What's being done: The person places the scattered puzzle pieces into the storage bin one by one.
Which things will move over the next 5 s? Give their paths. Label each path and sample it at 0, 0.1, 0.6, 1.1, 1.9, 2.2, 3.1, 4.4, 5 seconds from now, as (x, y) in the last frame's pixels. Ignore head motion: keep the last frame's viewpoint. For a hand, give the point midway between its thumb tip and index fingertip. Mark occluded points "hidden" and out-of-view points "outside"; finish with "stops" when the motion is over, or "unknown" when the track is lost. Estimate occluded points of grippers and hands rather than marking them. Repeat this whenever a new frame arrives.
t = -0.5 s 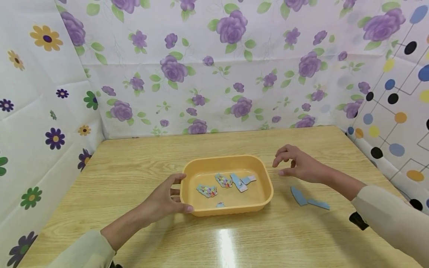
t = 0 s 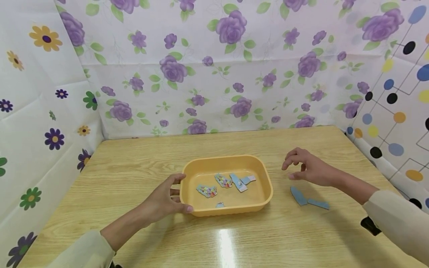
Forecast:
narrow light blue strip puzzle piece: (318, 203) (318, 203) (318, 203) (318, 203) (318, 203) (317, 204) (315, 200) (308, 179) (303, 167)
right hand: (280, 172) (282, 174) (292, 185) (304, 195) (311, 202) (314, 202) (312, 197) (309, 178) (304, 165)

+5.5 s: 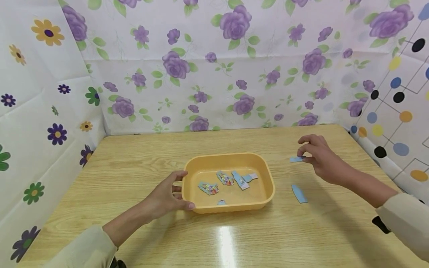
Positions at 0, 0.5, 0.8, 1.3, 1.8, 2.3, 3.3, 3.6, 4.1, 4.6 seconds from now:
narrow light blue strip puzzle piece: (297, 159) (279, 162) (267, 168) (253, 177) (246, 185) (236, 198) stops
right hand: (297, 158) (280, 161) (268, 167) (256, 174) (247, 184) (237, 186) (268, 172) (277, 171) (290, 174) (293, 185)

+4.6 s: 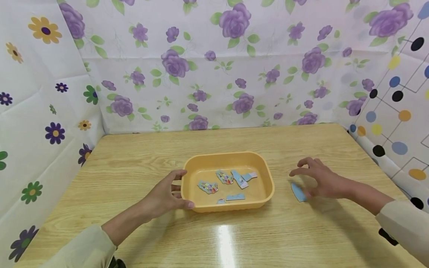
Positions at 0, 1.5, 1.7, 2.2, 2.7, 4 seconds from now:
tapered light blue puzzle piece: (298, 193) (297, 193) (298, 191) (295, 179) (285, 173) (258, 190)
right hand: (293, 183) (292, 191) (292, 189) (289, 176) (280, 171) (255, 174)

